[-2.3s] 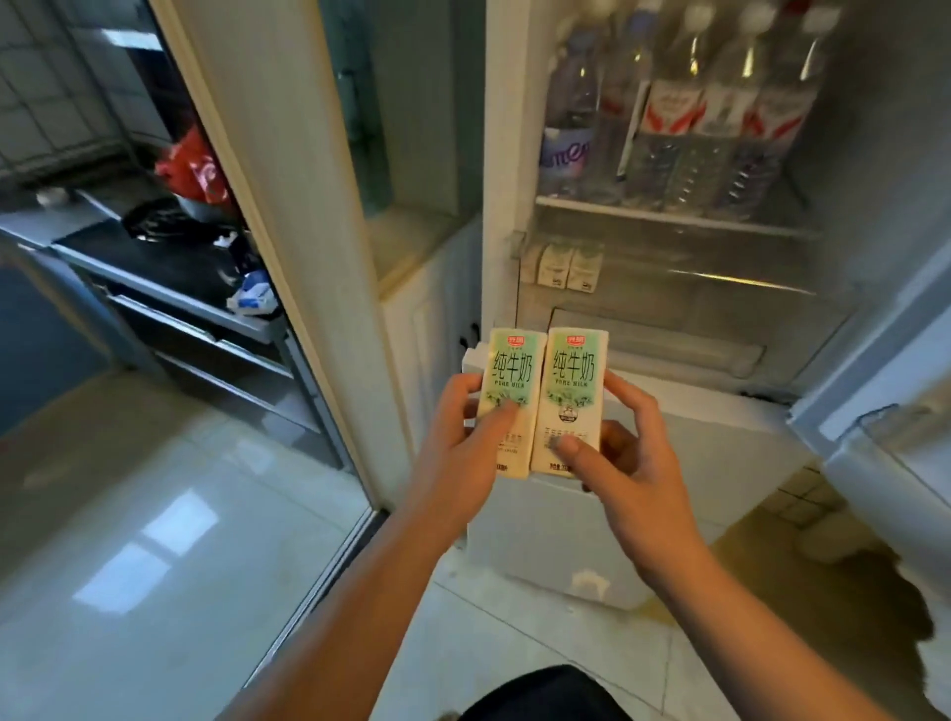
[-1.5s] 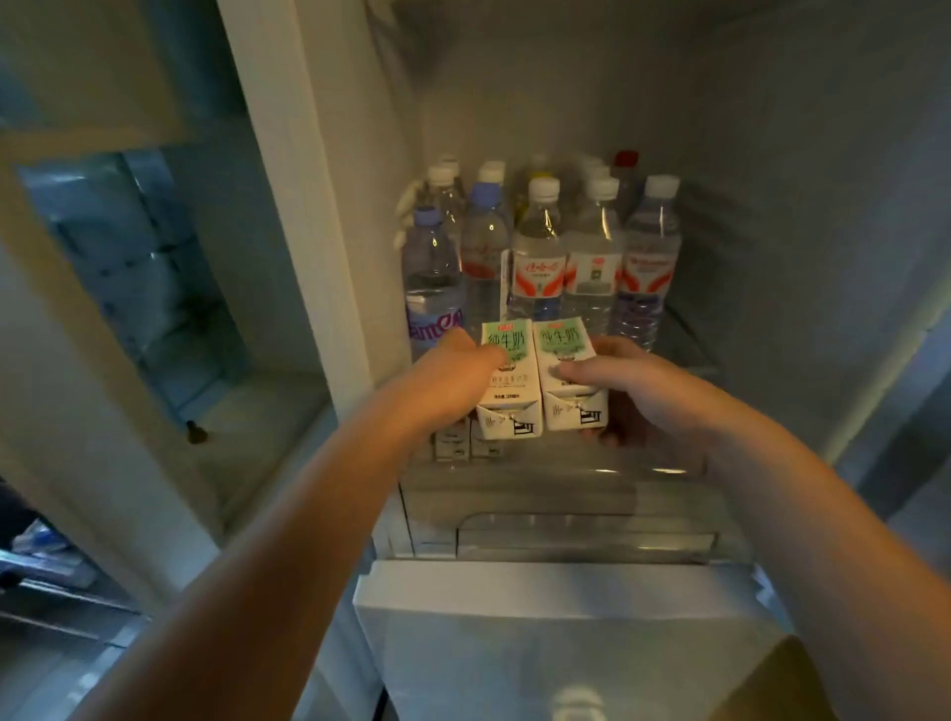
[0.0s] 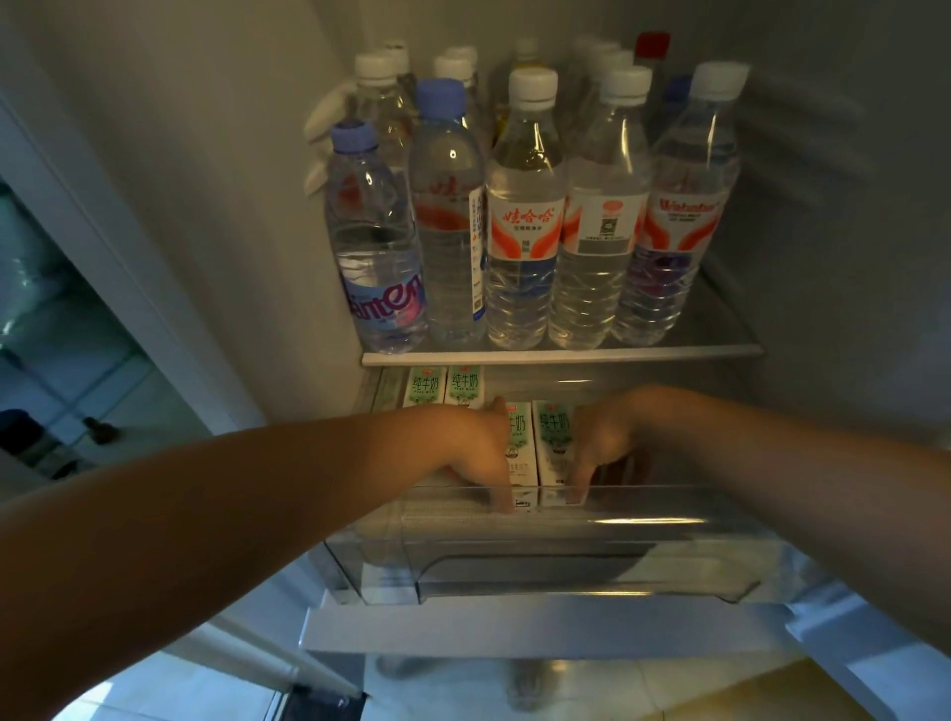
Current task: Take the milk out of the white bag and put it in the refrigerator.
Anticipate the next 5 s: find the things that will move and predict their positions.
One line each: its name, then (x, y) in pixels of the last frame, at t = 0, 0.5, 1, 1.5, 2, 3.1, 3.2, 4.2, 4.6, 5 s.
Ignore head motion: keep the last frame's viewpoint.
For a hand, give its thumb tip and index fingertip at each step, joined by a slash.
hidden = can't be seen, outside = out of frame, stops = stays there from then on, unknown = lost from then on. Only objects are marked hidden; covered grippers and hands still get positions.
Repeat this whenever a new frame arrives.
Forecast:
green and white milk carton: (519, 453) (506, 424) (503, 407) (501, 410) (501, 410) (501, 410) (501, 410) hidden hidden hidden
green and white milk carton: (557, 450) (547, 417) (544, 406) (544, 409) (544, 409) (544, 409) (544, 409) hidden hidden hidden
left hand: (511, 509)/(499, 397) (496, 466)/(470, 431) (474, 436)/(458, 429) (502, 415)/(466, 403) (504, 583)/(465, 460) outside unknown
right hand: (573, 511)/(572, 483) (560, 455)/(563, 431) (559, 441)/(567, 419) (548, 400)/(555, 385) (575, 612)/(588, 454) outside outside unknown

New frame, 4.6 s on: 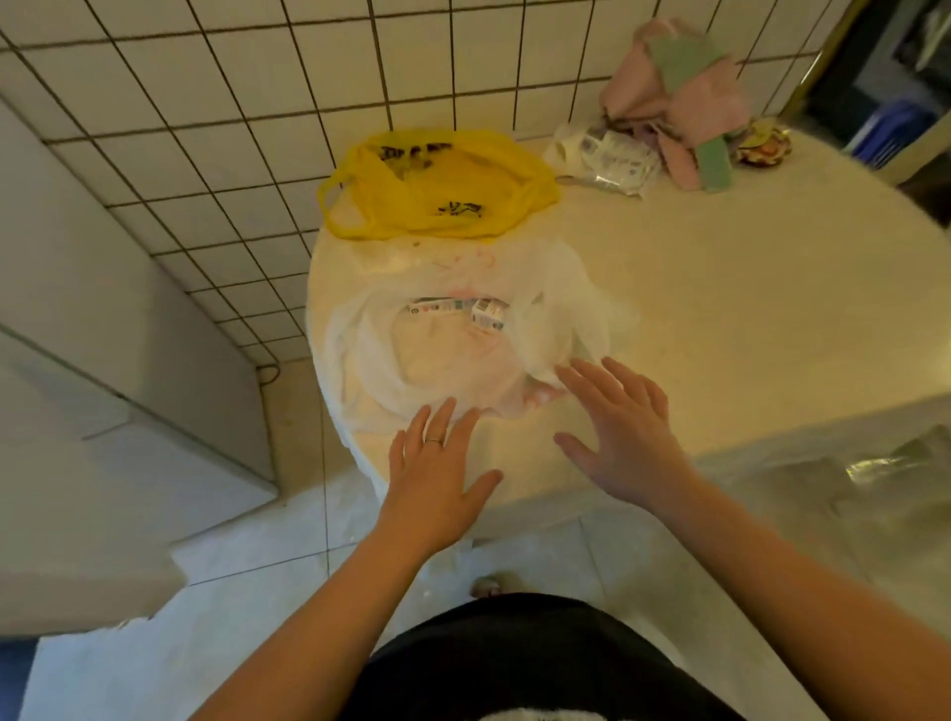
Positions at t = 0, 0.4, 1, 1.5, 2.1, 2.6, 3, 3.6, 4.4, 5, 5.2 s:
green and white milk carton: hidden hidden (516, 339) (516, 339) (520, 332) (512, 338) (524, 323) (516, 414) outside outside outside
green and white milk carton: hidden hidden (566, 323) (566, 323) (564, 328) (557, 336) (590, 302) (618, 328) outside outside outside
white plastic bag: (468, 330) (465, 339) (514, 344) (529, 348) (531, 351) (531, 351) (531, 351) (531, 351) (531, 351) hidden hidden
left hand: (500, 466)/(473, 404) (524, 387)/(476, 346) (576, 369)/(572, 354) (610, 383)/(599, 372) (543, 348)/(511, 329) (532, 352)/(504, 340) (551, 328)/(521, 321) (538, 381)/(504, 400) outside outside outside
right hand: (555, 441)/(561, 373) (564, 358)/(511, 291) (599, 295)/(573, 298) (635, 327)/(608, 331) (591, 334)/(568, 327) (579, 319)/(548, 303) (600, 319)/(577, 288) (614, 272)/(576, 289) outside outside outside

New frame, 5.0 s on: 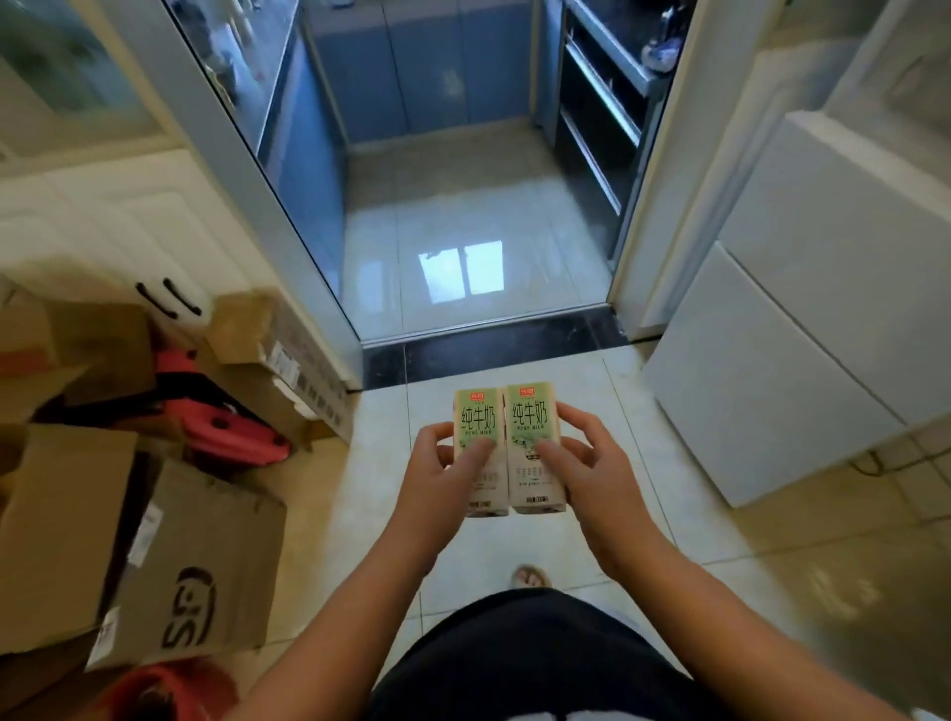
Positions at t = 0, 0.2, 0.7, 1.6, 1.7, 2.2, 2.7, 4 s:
green and white milk carton: (480, 450) (507, 358) (658, 215) outside outside outside outside outside
green and white milk carton: (533, 447) (556, 357) (703, 224) outside outside outside outside outside
left hand: (483, 435)/(469, 424) (512, 342)/(493, 335) (658, 199)/(652, 186) outside outside outside outside outside
right hand: (540, 437)/(547, 404) (568, 344)/(575, 329) (712, 203)/(727, 185) outside outside outside outside outside

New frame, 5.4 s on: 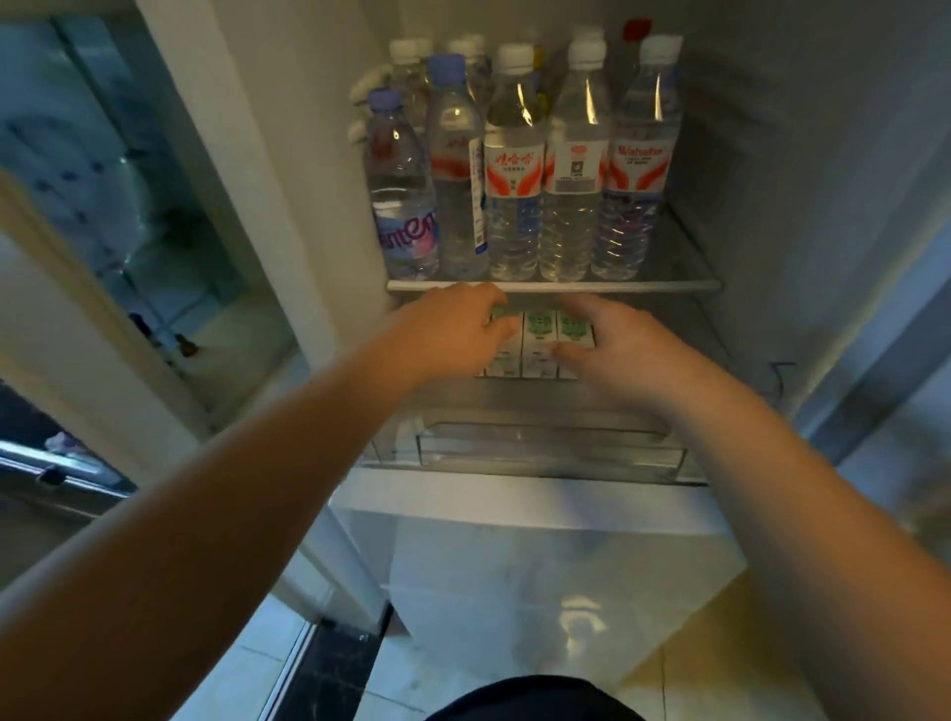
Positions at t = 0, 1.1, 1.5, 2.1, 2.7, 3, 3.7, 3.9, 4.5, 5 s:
left hand: (518, 317)/(504, 300) outside unknown
right hand: (540, 345)/(541, 294) outside unknown

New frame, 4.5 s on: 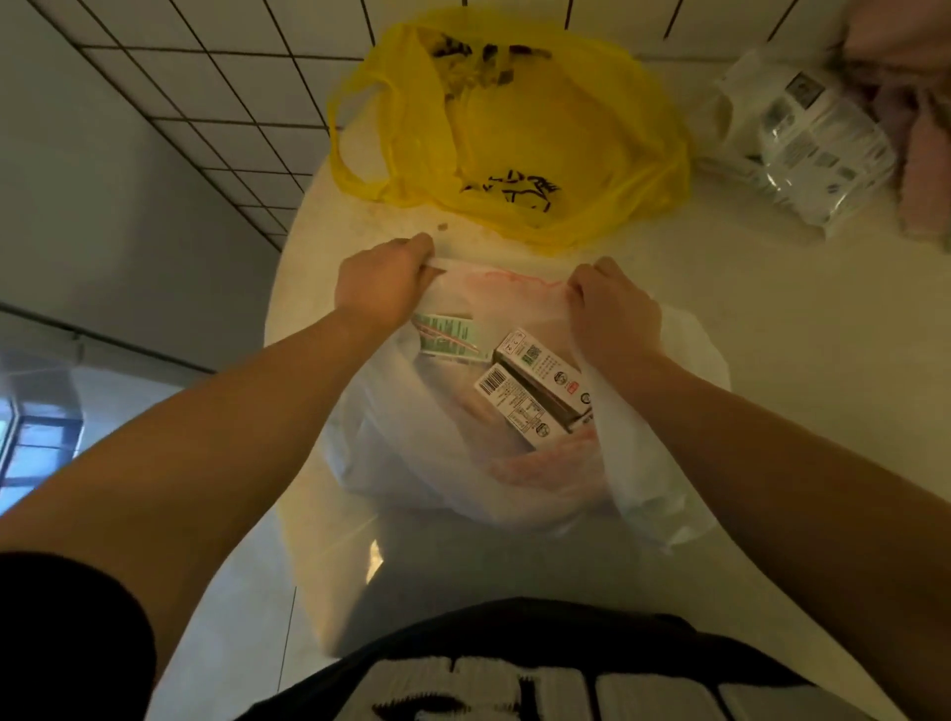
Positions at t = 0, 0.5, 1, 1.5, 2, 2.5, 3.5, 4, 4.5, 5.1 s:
green and white milk carton: (450, 337) (450, 337) (456, 340) (450, 336) (438, 342) (408, 461) outside outside outside outside
green and white milk carton: (547, 372) (547, 372) (522, 349) (534, 362) (539, 353) (591, 400) outside outside outside outside
white plastic bag: (513, 401) (510, 404) (493, 394) (493, 394) (493, 394) (493, 394) (493, 394) hidden hidden hidden
left hand: (436, 261)/(418, 257) (398, 293)/(407, 284) (434, 344)/(440, 322) (425, 360)/(420, 314) (433, 370)/(410, 328) (404, 469)/(377, 442) outside outside outside outside
right hand: (577, 281)/(576, 290) (547, 346)/(553, 317) (531, 401)/(513, 368) (529, 389)/(541, 335) (541, 375)/(560, 350) (587, 437)/(612, 415) outside outside outside outside

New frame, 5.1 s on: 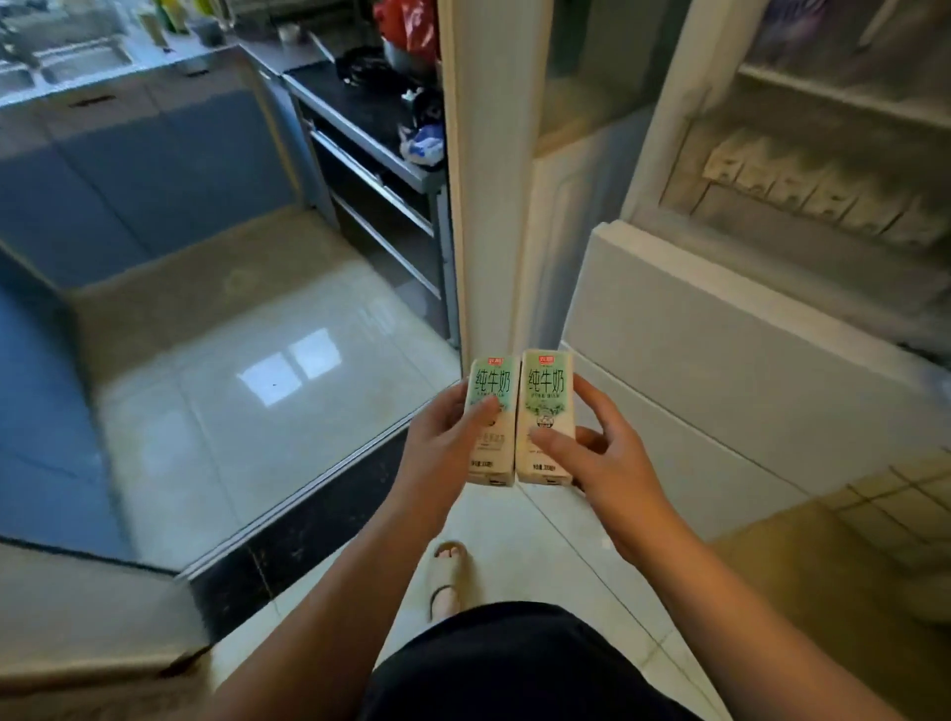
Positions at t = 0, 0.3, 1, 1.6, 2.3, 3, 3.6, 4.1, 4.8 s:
green and white milk carton: (492, 419) (565, 239) (796, 5) (769, 118) (709, 199) (694, 193) (699, 184) stops
green and white milk carton: (545, 416) (619, 245) (854, 32) (813, 141) (750, 206) (735, 199) (741, 193) stops
left hand: (489, 401)/(498, 388) (575, 225)/(589, 208) outside (789, 78)/(777, 102) (726, 178)/(708, 183) (732, 169)/(736, 157) (801, 95)/(765, 119) (746, 160)/(772, 94) (649, 498)/(646, 417)
right hand: (536, 431)/(565, 373) (628, 233)/(656, 196) outside (817, 93)/(804, 134) (761, 188)/(752, 215) (771, 185)/(752, 195) (809, 120)/(799, 121) (785, 167)/(842, 91) (705, 513)/(796, 460)

